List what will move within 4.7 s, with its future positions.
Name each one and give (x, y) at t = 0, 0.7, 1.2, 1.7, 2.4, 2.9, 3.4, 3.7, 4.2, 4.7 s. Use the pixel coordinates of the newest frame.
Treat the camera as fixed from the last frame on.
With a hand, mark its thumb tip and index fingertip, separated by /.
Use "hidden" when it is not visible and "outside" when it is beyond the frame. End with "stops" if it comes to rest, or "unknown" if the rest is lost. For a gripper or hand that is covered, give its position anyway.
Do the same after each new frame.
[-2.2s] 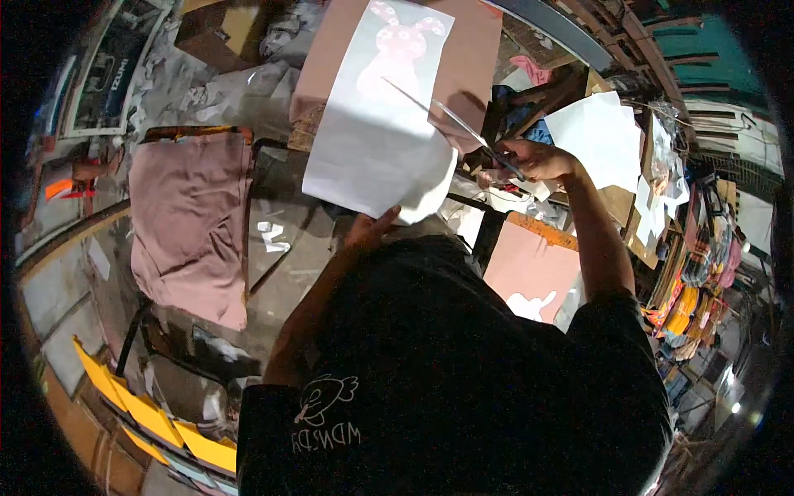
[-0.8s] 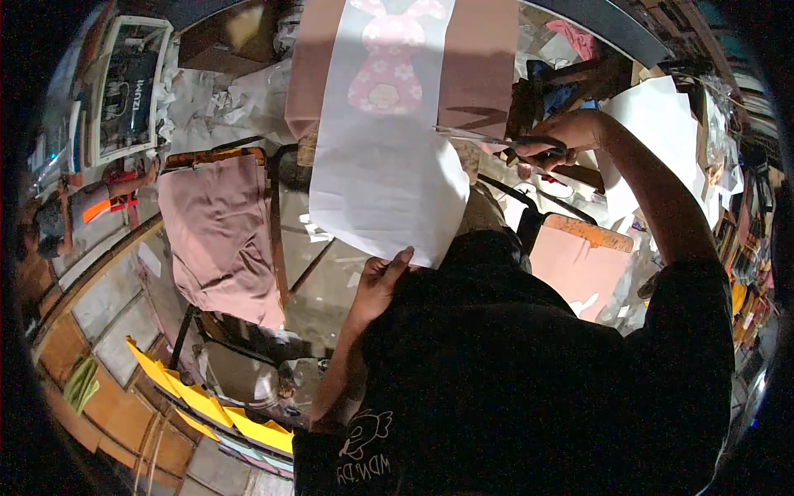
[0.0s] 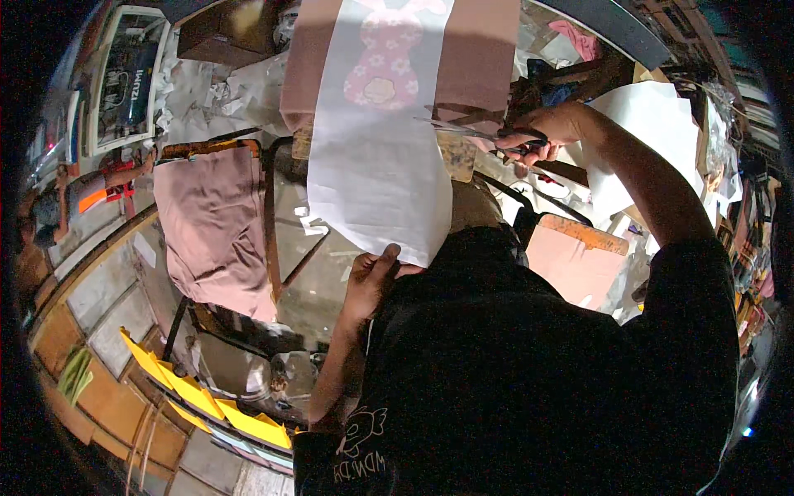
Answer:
black-handled scissors: (494, 136) (474, 128) (471, 131) (469, 134) (470, 133) (459, 129) (450, 125) (439, 122) (423, 118) (411, 114)
right hand: (500, 145)/(521, 160) (485, 133)/(497, 151) (482, 132)/(494, 153) (478, 143)/(495, 152) (486, 143)/(499, 147) (474, 140)/(484, 141) (467, 142)/(480, 140) (450, 138)/(469, 139) (431, 132)/(453, 137) (418, 131)/(452, 137)

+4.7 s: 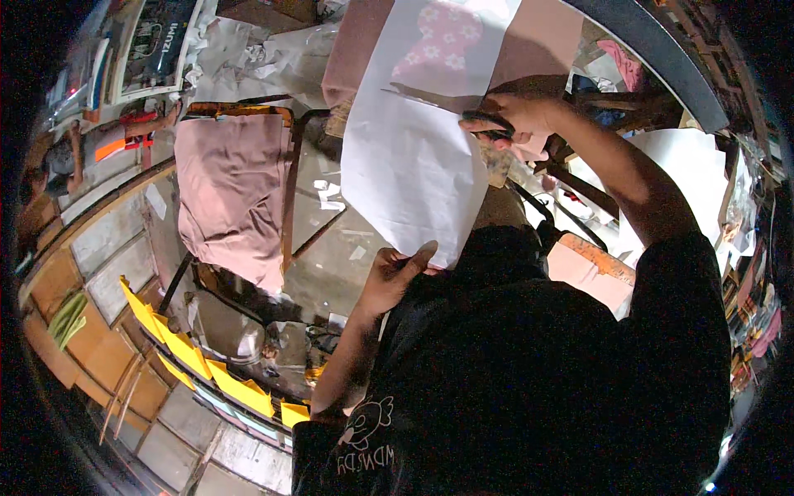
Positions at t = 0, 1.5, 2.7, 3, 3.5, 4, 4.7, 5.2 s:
black-handled scissors: (459, 113) (434, 104) (454, 156) (437, 193) (496, 210) (547, 292) (690, 225) (689, 240)
blank white paper piece: (413, 174) (415, 175) (365, 234) (283, 248) (306, 210) outside (490, 304) (249, 233)
left hand: (429, 253)/(434, 260) (431, 256)/(436, 258) (312, 292)/(311, 288) (260, 272)/(248, 261) (244, 188)/(244, 166) (422, 303)/(470, 257) (176, 192)/(201, 95) (211, 206)/(218, 198)
right hand: (464, 131)/(495, 143) (434, 120)/(465, 129) (470, 180)/(489, 175) (446, 220)/(465, 204) (485, 243)/(496, 229) (538, 321)/(538, 310) (684, 261)/(680, 263) (667, 266)/(667, 255)

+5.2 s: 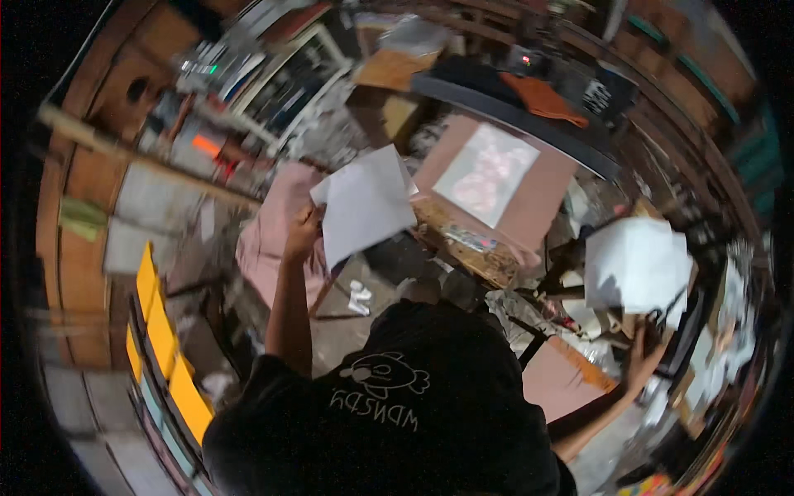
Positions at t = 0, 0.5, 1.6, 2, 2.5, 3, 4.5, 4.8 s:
blank white paper piece: (366, 202) (256, 210) (290, 213) (290, 213) hidden hidden hidden hidden
pink fabric with white transfer sheet: (491, 177) (491, 177) (511, 197) (503, 190) (457, 263) (529, 451) (533, 429) (545, 443)
left hand: (315, 209)/(321, 209) (238, 236)/(236, 234) (412, 184)/(419, 192) (411, 196)/(414, 199) (339, 107)/(357, 92) (675, 356)/(672, 367) (556, 340)/(553, 336) (600, 375)/(597, 372)
right hand: (638, 325)/(638, 320) (482, 292)/(486, 288) (540, 279)/(536, 273) (528, 288)/(524, 284) (503, 432)/(497, 427) outside (448, 460)/(443, 454) (472, 491)/(470, 487)

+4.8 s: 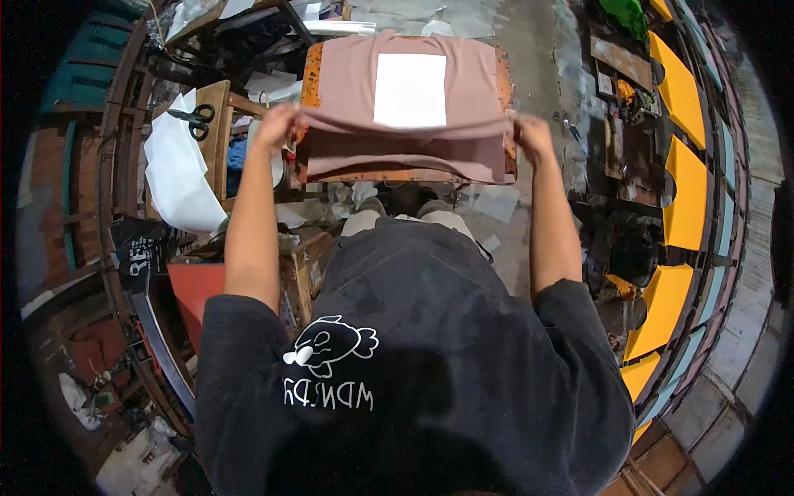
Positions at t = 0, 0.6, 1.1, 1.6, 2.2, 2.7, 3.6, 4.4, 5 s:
pink fabric with bunny print: (403, 156) (419, 165) (401, 149) (404, 148) (404, 152) stops
left hand: (302, 104)/(303, 109) (298, 117)/(300, 119) (294, 106)/(302, 106) (329, 127)/(321, 126) (319, 187)/(316, 180) (351, 205)/(353, 181) (366, 190)/(368, 179) (330, 130)/(321, 133) (311, 168)/(309, 169)
right hand: (517, 119)/(515, 123) (502, 138)/(499, 140) (508, 130)/(499, 131) (482, 143)/(485, 144) (463, 189)/(465, 184) (483, 206)/(486, 187) (455, 197)/(461, 199) (501, 142)/(506, 146) (503, 173)/(503, 174)

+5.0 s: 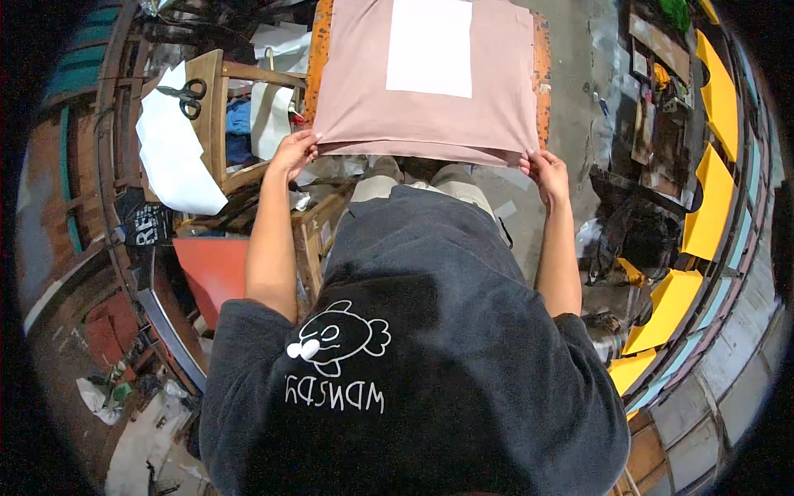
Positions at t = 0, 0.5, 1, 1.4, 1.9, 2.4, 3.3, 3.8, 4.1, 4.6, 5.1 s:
pink fabric with white transfer sheet: (429, 68) (430, 64) (428, 76) (436, 80) (428, 76) (430, 74) outside outside outside outside (439, 58)
pink fabric with bunny print: (422, 154) (422, 154) (421, 158) hidden hidden hidden outside outside (446, 20) (435, 100) (430, 140)
left hand: (320, 135)/(317, 135) (309, 125)/(308, 131) (318, 148)/(316, 153) (317, 147)/(315, 151) (323, 148)/(325, 153) (316, 147)/(316, 147) outside unknown
right hand: (530, 152)/(530, 151) (544, 148)/(540, 149) (528, 165)/(527, 171) (526, 165)/(525, 170) (529, 165)/(528, 166) (527, 168)/(526, 170) (660, 20)/(645, 11) unknown

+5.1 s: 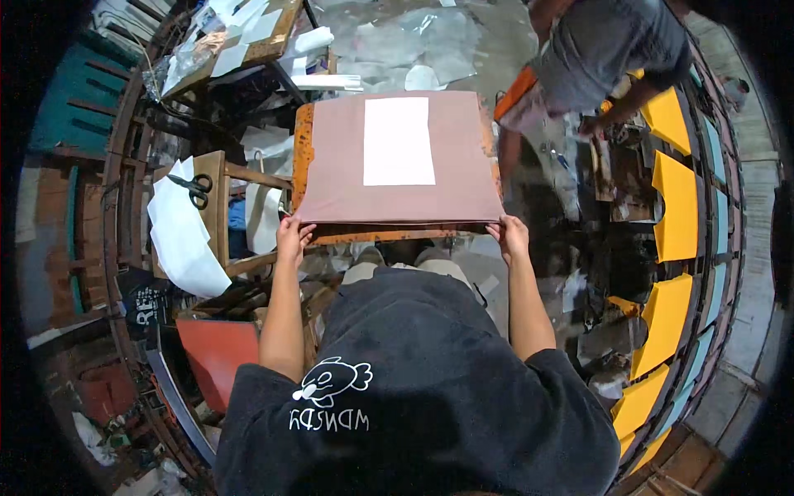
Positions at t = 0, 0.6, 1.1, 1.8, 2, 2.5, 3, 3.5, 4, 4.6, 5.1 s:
blank white paper piece: hidden hidden hidden hidden hidden hidden (404, 468) (404, 468) (398, 467) (283, 391) (372, 168)
left hand: (296, 215)/(298, 218) (304, 237)/(306, 241) (305, 239)/(307, 244) (362, 247)/(355, 226) (379, 266)/(378, 245) (364, 334)/(363, 335) (382, 346)/(382, 347) (381, 449)/(379, 452) (393, 469)/(389, 466) (278, 403)/(267, 392) (331, 288)/(330, 282)
right hand: (505, 214)/(502, 216) (499, 231)/(497, 235) (500, 230)/(498, 234) (472, 227)/(477, 222) (438, 244)/(442, 236) (459, 277)/(464, 274) (452, 255)/(451, 254) (430, 270)/(432, 266) (379, 352)/(375, 342) (309, 344)/(296, 330) (409, 164)/(414, 167)

